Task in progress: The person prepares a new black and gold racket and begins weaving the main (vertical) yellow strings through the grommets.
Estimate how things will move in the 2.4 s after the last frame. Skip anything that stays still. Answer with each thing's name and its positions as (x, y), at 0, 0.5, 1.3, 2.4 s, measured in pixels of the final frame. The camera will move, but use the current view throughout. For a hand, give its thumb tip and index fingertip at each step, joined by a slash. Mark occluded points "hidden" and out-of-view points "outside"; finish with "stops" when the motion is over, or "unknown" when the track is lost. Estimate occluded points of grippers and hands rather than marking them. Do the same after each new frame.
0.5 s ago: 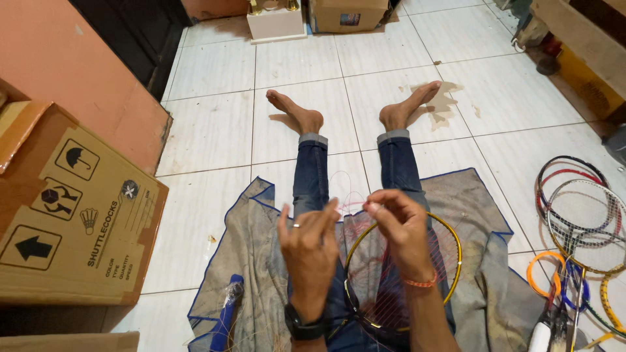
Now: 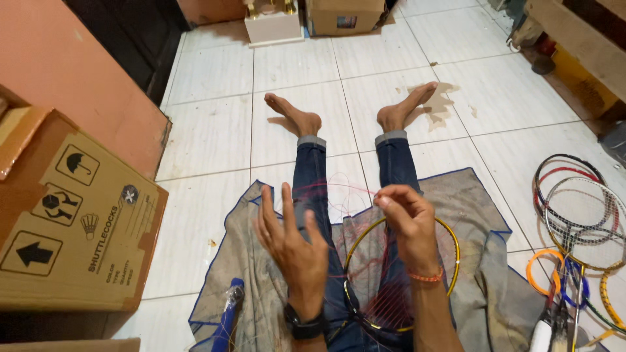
thin red racket string: (356, 190) (351, 209) (353, 207) (355, 212)
left hand: (308, 212)/(287, 185) (352, 220)/(352, 200) (349, 214)/(346, 199) (357, 218)/(356, 206)
right hand: (381, 201)/(380, 196) (355, 213)/(353, 209) (362, 208)/(362, 202) (358, 212)/(357, 205)

